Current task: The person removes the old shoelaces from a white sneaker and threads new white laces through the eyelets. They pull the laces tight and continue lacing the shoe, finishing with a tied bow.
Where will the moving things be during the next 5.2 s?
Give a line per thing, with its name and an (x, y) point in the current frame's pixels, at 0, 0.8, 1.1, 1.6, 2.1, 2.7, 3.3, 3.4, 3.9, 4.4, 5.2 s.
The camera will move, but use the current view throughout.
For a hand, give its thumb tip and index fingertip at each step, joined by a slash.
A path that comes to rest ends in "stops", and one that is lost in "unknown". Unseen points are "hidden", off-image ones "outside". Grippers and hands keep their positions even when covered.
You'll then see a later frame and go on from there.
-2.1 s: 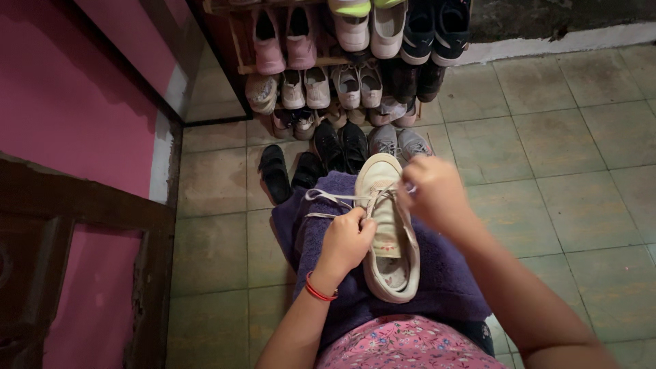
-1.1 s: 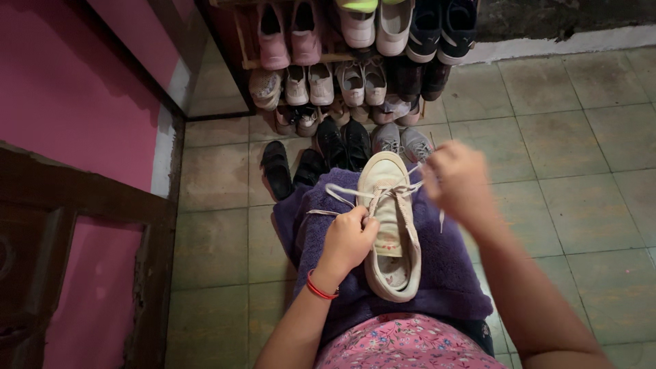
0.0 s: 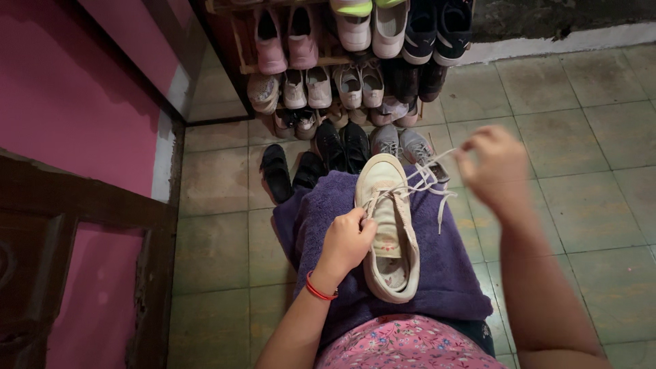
white shoelace: (418, 182) (445, 195) (399, 189) (416, 187) (419, 188) (413, 188) (417, 189) (417, 188) (409, 194) (417, 189) (374, 196)
left hand: (372, 219)/(366, 226) (372, 220)/(365, 226) (375, 221)/(365, 228) (394, 206)/(389, 195) (399, 204)/(394, 202) (371, 194)/(364, 193) (396, 206)/(395, 203) (394, 207)/(391, 205) (347, 190)/(341, 183) (397, 206)/(393, 203) (297, 187)/(288, 181)
right hand: (456, 155)/(466, 154) (381, 208)/(383, 200) (393, 205)/(402, 199) (403, 210)/(425, 212) (406, 215)/(410, 217) stops

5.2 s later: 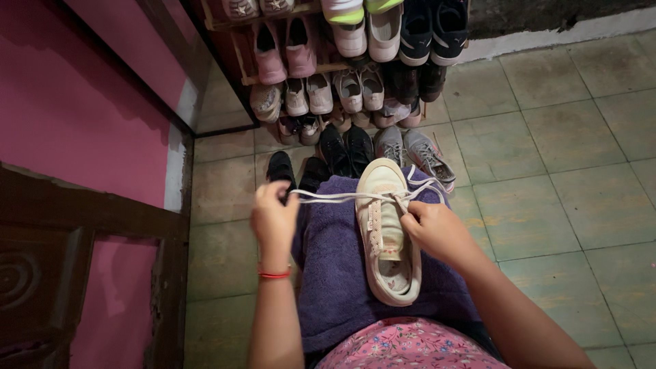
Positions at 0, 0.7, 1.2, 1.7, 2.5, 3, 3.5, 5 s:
white shoelace: (372, 196) (407, 195) (361, 198) (403, 194) (384, 194) (391, 189) (386, 181) (425, 146)
left hand: (296, 190)/(286, 184) (385, 201)/(380, 200) (278, 196)/(272, 200) (393, 206)/(389, 200) (326, 183)/(319, 179) (379, 206)/(367, 189) (385, 197)/(383, 185) (388, 192)/(379, 181)
right hand: (405, 215)/(410, 219) (405, 214)/(409, 218) (406, 215)/(410, 218) (398, 212)/(412, 210) (414, 198)/(411, 195) (400, 203)/(396, 184) (394, 187)/(390, 183) (464, 71)/(456, 67)

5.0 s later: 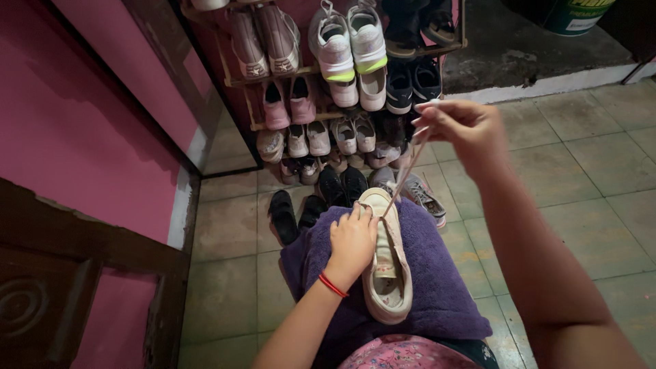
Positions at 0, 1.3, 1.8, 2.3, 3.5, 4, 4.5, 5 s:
white sneaker: (384, 256) (426, 352) (426, 352) (426, 352) (426, 352) (377, 138) (369, 152) (375, 165)
white shoelace: (404, 174) (385, 139) (405, 104) (427, 57) (374, 111) (357, 128) (381, 144) (362, 160)
left hand: (377, 222)/(368, 211) (377, 14)/(376, 19) outside outside unknown
right hand: (429, 113)/(423, 110) (414, 5)/(401, 7) outside outside outside (370, 157)/(384, 138) (409, 136)/(415, 141) (375, 159)/(368, 152)

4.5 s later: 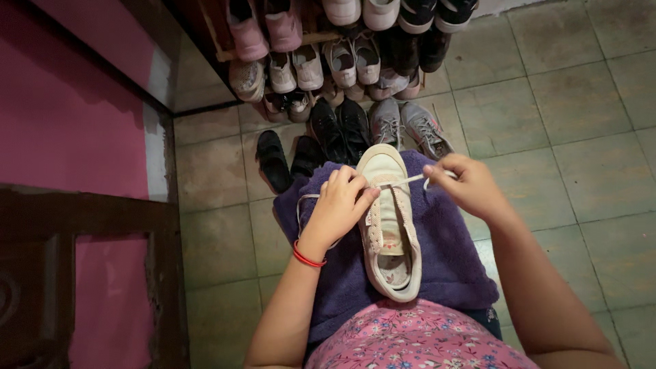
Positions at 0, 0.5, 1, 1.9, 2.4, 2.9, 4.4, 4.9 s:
white sneaker: (390, 223) (393, 225) (400, 236) (389, 266) (391, 264) stops
white shoelace: (395, 182) (374, 199) (362, 211) (421, 233) (427, 236) (421, 244) (406, 228) (408, 231)
left hand: (378, 194)/(366, 188) (376, 208)/(369, 205) (341, 215)/(344, 194) (394, 242)/(397, 244) (373, 238)/(378, 244) (386, 231)/(390, 238) (327, 235)/(331, 247) (313, 231)/(316, 244)
right hand: (424, 174)/(429, 178) (388, 199)/(381, 191) (386, 222)/(386, 209) (598, 230)/(595, 220) unknown

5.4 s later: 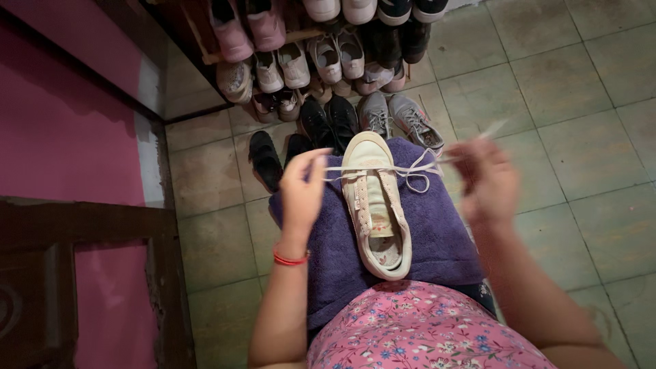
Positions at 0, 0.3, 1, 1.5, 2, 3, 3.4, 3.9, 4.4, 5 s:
white shoelace: (395, 170) (392, 169) (326, 183) (379, 174) (381, 177) (383, 178) (383, 179) (383, 175) (384, 174) (391, 174)
left hand: (321, 159)/(325, 150) (407, 184)/(406, 182) (105, 162)/(103, 150) (373, 178)/(369, 175) (376, 181)/(374, 178) (383, 181)/(377, 180) (382, 184)/(380, 181) stops
right hand: (480, 145)/(475, 146) (415, 179)/(410, 177) (394, 172)/(399, 159) (390, 188)/(394, 180) (393, 184)/(395, 178) (394, 186)/(396, 178) (391, 191)/(392, 178) (392, 191)/(390, 177) (389, 194)/(391, 177) (382, 201)/(383, 184)

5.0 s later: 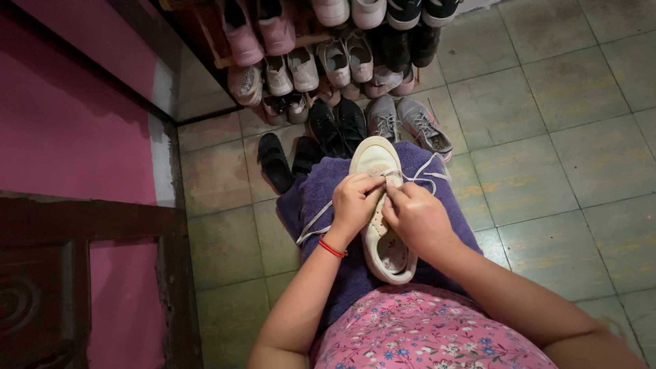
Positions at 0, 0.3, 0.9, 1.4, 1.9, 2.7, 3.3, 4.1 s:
white shoelace: (395, 175) (389, 175) (392, 177) (406, 175) (414, 175) (409, 182) (390, 178) (418, 181)
left hand: (381, 185)/(382, 179) (385, 185)/(383, 180) (384, 186)/(378, 190) (374, 185)/(377, 189) (374, 182)/(377, 187) (365, 168)/(372, 176) (374, 166)/(374, 179) (389, 182)/(378, 182)
right hand: (386, 202)/(387, 185) (395, 183)/(394, 176) (404, 176)/(400, 176) (446, 151)/(435, 153) (545, 141)/(532, 143) (516, 222)/(519, 226) (397, 184)/(401, 189) (458, 179)/(460, 190)

